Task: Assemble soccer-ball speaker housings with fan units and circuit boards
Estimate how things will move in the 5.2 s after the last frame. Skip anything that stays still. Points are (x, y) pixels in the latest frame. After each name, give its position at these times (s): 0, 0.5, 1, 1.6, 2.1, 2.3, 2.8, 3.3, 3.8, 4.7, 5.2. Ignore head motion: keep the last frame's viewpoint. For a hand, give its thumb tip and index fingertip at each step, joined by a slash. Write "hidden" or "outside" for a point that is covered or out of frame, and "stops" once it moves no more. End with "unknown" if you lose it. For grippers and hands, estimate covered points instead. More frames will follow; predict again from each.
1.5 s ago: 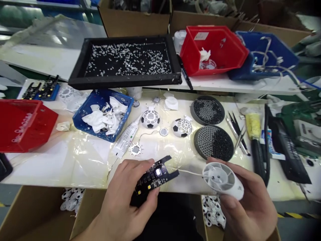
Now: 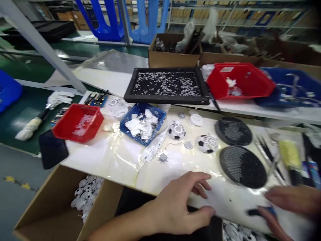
black circuit board with blue battery: hidden hidden (219, 222) (172, 200) (175, 194) (174, 194) (172, 190) (169, 190) (169, 189) (117, 158) (112, 156)
white round fan housing: hidden hidden hidden (221, 197) (206, 183) (205, 185) hidden hidden hidden hidden (199, 180)
left hand: (214, 219)/(214, 177) (215, 214)/(219, 189) outside/(203, 193) (178, 204)/(180, 185) (181, 203)/(179, 179) (180, 199)/(182, 178) (178, 198)/(182, 176) (174, 201)/(177, 176) (175, 201)/(175, 175) (125, 165)/(121, 147) (143, 185)/(146, 173)

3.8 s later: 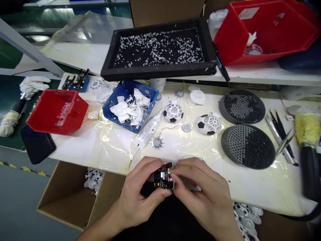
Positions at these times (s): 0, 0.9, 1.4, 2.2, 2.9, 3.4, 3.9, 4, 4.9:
black circuit board with blue battery: (161, 178) (104, 149) (100, 147) stops
white round fan housing: hidden hidden (195, 166) (198, 171) (204, 174) (203, 173) (203, 184) (204, 186) (199, 179)
gray spoked insert with wire: (157, 143) (157, 143) (157, 143) (157, 143) (157, 143) (157, 143) (157, 143) (157, 143) (247, 187)
left hand: (168, 190)/(168, 164) (114, 156)/(106, 137) (132, 176)/(132, 166) (162, 165)/(165, 170) (207, 202)/(200, 168) (203, 185)/(205, 162) (201, 191)/(199, 169) (201, 193)/(200, 173) (196, 189)/(203, 164)
right hand: (174, 174)/(170, 175) (171, 175)/(167, 164) (200, 181)/(198, 156) (199, 181)/(194, 158) (194, 174)/(208, 161) (224, 179)/(230, 156) (172, 143)/(170, 135) (165, 143)/(166, 134) (230, 192)/(230, 168)

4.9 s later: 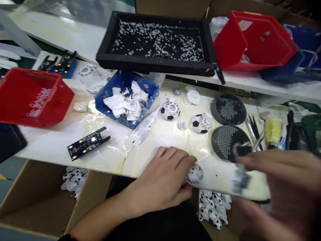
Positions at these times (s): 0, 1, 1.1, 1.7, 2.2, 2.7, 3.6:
gray spoked insert with wire: (241, 179) (199, 176) (198, 175) (197, 173) (196, 173) (195, 175) (193, 175)
black tweezers: (255, 131) (255, 131) (255, 131) (255, 131) (255, 131) (255, 131) (262, 133)
left hand: (191, 184)/(197, 160) (188, 180)/(200, 146) (188, 180)/(200, 146) (187, 180)/(201, 147) (188, 178)/(202, 151) (186, 178)/(201, 166) (186, 176)/(200, 164)
right hand: (225, 185)/(227, 163) (198, 182)/(199, 165) (197, 181)/(199, 165) (197, 181)/(196, 162) (211, 181)/(212, 171) (220, 168)/(217, 162) (258, 146)/(258, 156)

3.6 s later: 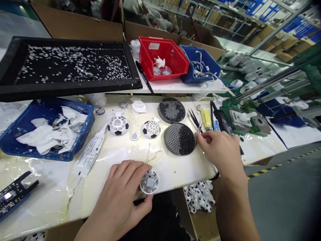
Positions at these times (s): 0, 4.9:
black tweezers: (196, 123) (235, 142)
right hand: (197, 134)/(201, 141) (249, 150)/(249, 133)

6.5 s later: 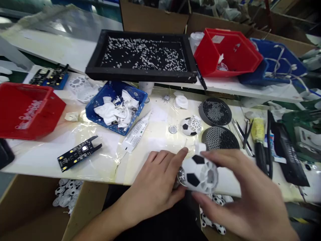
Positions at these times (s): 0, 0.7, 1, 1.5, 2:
soccer-ball patterned dome cover: (199, 173) (187, 175) (186, 174) (187, 174) (183, 174)
left hand: (185, 185)/(187, 151) (178, 180)/(187, 143) (178, 180)/(186, 144) (181, 181)/(186, 144) (182, 200)/(186, 153)
right hand: (197, 181)/(203, 154) (185, 183)/(186, 161) (184, 183)/(185, 161) (184, 183)/(187, 160) (182, 182)/(183, 159)

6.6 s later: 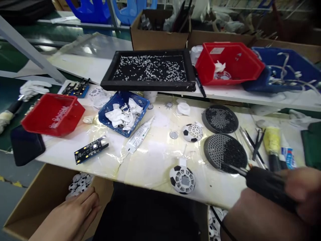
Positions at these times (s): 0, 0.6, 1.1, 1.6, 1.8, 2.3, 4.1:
left hand: (97, 200)/(93, 212) (184, 171)/(188, 175) (159, 172)/(158, 168) (156, 174)/(155, 169) (149, 171)/(148, 167) (152, 173)/(154, 169) (151, 173)/(153, 171)

